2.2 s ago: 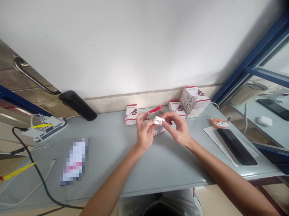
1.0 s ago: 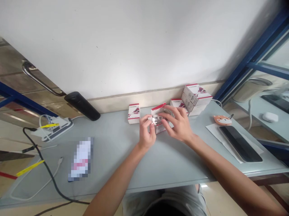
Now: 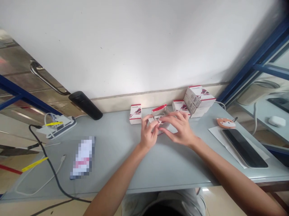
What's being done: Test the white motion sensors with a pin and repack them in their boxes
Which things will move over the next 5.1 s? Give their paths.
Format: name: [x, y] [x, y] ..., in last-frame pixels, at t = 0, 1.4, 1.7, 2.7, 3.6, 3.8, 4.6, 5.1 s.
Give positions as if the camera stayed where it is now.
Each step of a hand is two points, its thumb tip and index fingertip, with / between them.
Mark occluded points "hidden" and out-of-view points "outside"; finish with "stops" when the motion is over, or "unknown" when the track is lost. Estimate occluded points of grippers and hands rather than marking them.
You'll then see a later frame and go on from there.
small white mounting bracket: [159, 121] [162, 118] [162, 117] [162, 115] hidden hidden hidden hidden
red and white sensor box: [160, 121] [165, 122] [165, 118] [160, 116] [164, 119] [165, 120] [167, 122] [153, 116]
left hand: [156, 124]/[159, 122] [158, 124]/[163, 115] [161, 125]/[162, 114] [156, 125]/[156, 115] [160, 127]/[159, 117] [160, 126]/[159, 116] [159, 126]/[159, 117] [145, 118]/[139, 112]
right hand: [161, 126]/[159, 121] [171, 118]/[167, 116] [168, 121]/[162, 115] [168, 118]/[171, 107] [172, 115]/[163, 108] [169, 114]/[170, 101] [168, 120]/[165, 118] [161, 128]/[160, 111]

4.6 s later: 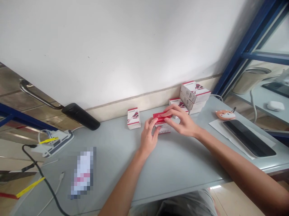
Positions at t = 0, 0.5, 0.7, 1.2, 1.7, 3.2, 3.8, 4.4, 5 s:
red and white sensor box: [163, 122] [150, 118] [148, 116] [147, 126] [138, 118] [139, 114] stops
red and white sensor box: [134, 118] [134, 118] [134, 118] [132, 118] [125, 121] stops
red and white sensor box: [178, 105] [178, 105] [178, 105] [178, 105] [178, 105] [176, 106] [157, 115] [160, 124] [161, 124]
left hand: [158, 128]/[156, 118] [142, 121]/[135, 116] [139, 119]/[136, 115] [134, 122]/[135, 116] [134, 122]/[132, 116] [145, 126]/[148, 120] [150, 125]/[142, 114] [136, 120]/[141, 117] [135, 125]/[143, 124]
right hand: [165, 120]/[162, 118] [160, 129]/[156, 112] [160, 127]/[156, 116] [154, 135]/[149, 124] [142, 125]/[139, 116] [174, 113]/[172, 106] [169, 109]/[161, 111] [168, 113]/[160, 117] [167, 112]/[161, 116]

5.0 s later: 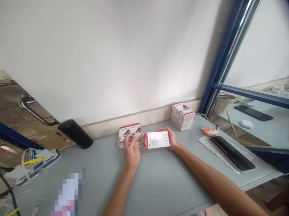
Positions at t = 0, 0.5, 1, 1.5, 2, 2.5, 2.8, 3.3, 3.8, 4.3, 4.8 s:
red and white sensor box: [157, 140] [158, 137] [158, 137] [159, 137] [160, 135] [167, 124] [167, 124] [166, 126] [166, 128] [166, 134] [166, 135]
small white mounting bracket: hidden hidden hidden [142, 138] [140, 136] [145, 138] [145, 139] [142, 137] [149, 144] stops
left hand: [132, 142]/[140, 140] [142, 138]/[145, 137] [145, 136]/[147, 135] [143, 136]/[145, 137] [138, 135]/[140, 137] [145, 136]/[146, 140] [146, 136]/[146, 140] [142, 137]/[142, 137] [150, 145]/[152, 145] [153, 140]/[152, 135] [153, 145]/[154, 136]
right hand: [162, 129]/[157, 132] [163, 128]/[159, 130] [164, 128]/[158, 130] [165, 127]/[159, 131] [168, 125]/[160, 130] [172, 125]/[169, 120] [170, 123]/[169, 120] [172, 123]/[168, 122] [176, 120]/[167, 123] [172, 123]/[165, 128] [172, 123]/[165, 128]

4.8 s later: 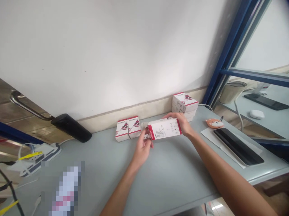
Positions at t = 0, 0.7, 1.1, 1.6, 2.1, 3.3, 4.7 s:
red and white sensor box: [165, 129] [167, 119] [166, 118] [145, 130] [145, 130] [150, 113] [151, 121]
small white mounting bracket: [147, 136] [149, 134] [152, 132] hidden hidden [150, 132] [150, 132]
white motion sensor: hidden hidden hidden hidden hidden [175, 111] [157, 135]
clear plastic bag: hidden hidden hidden hidden hidden [177, 109] [157, 130]
left hand: [151, 139]/[152, 129] [149, 139]/[152, 134] [151, 139]/[153, 131] [150, 134]/[141, 124] [147, 135]/[140, 126] [143, 120]/[146, 109] [152, 133]/[158, 137]
right hand: [172, 116]/[164, 121] [177, 115]/[170, 113] [176, 116]/[169, 114] [159, 133]/[151, 123] [158, 126]/[152, 124] [187, 102]/[184, 103] [160, 120]/[159, 122]

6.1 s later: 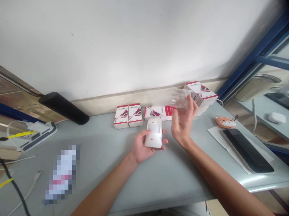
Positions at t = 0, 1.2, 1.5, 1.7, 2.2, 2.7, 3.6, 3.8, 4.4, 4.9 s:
white motion sensor: [154, 133] [155, 137] [158, 137] [158, 136] [166, 146] [160, 148] [153, 148] [150, 151] [148, 150] [148, 149]
clear plastic bag: [177, 98] [156, 109] stops
left hand: [152, 130]/[161, 127] [148, 125]/[162, 129] [151, 125]/[166, 129] [152, 125]/[168, 131] [160, 133]/[174, 141] [158, 133]/[167, 153] [153, 133]/[158, 151] [152, 136]/[155, 154] [153, 138]/[160, 152] [151, 138]/[160, 149]
right hand: [176, 111]/[189, 95] [166, 112]/[161, 113] [158, 115]/[151, 125] [160, 113]/[153, 124] [189, 94]/[178, 106] [232, 81]/[211, 97] [244, 82]/[215, 94] [237, 89]/[205, 99] unknown

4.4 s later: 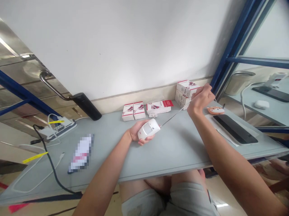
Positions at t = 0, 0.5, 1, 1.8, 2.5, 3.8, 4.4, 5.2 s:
white motion sensor: [149, 130] [148, 129] [148, 128] [148, 127] [148, 123] [149, 120] [151, 127] [148, 124]
clear plastic bag: [157, 103] [157, 103] [157, 103] [157, 103] [157, 103] [169, 102] [168, 104] [167, 107]
left hand: [152, 121]/[159, 132] [151, 120]/[158, 129] [151, 119]/[157, 128] [150, 117]/[153, 128] [148, 113]/[155, 122] [146, 112]/[154, 115] [148, 115]/[158, 113] [149, 114]/[158, 123]

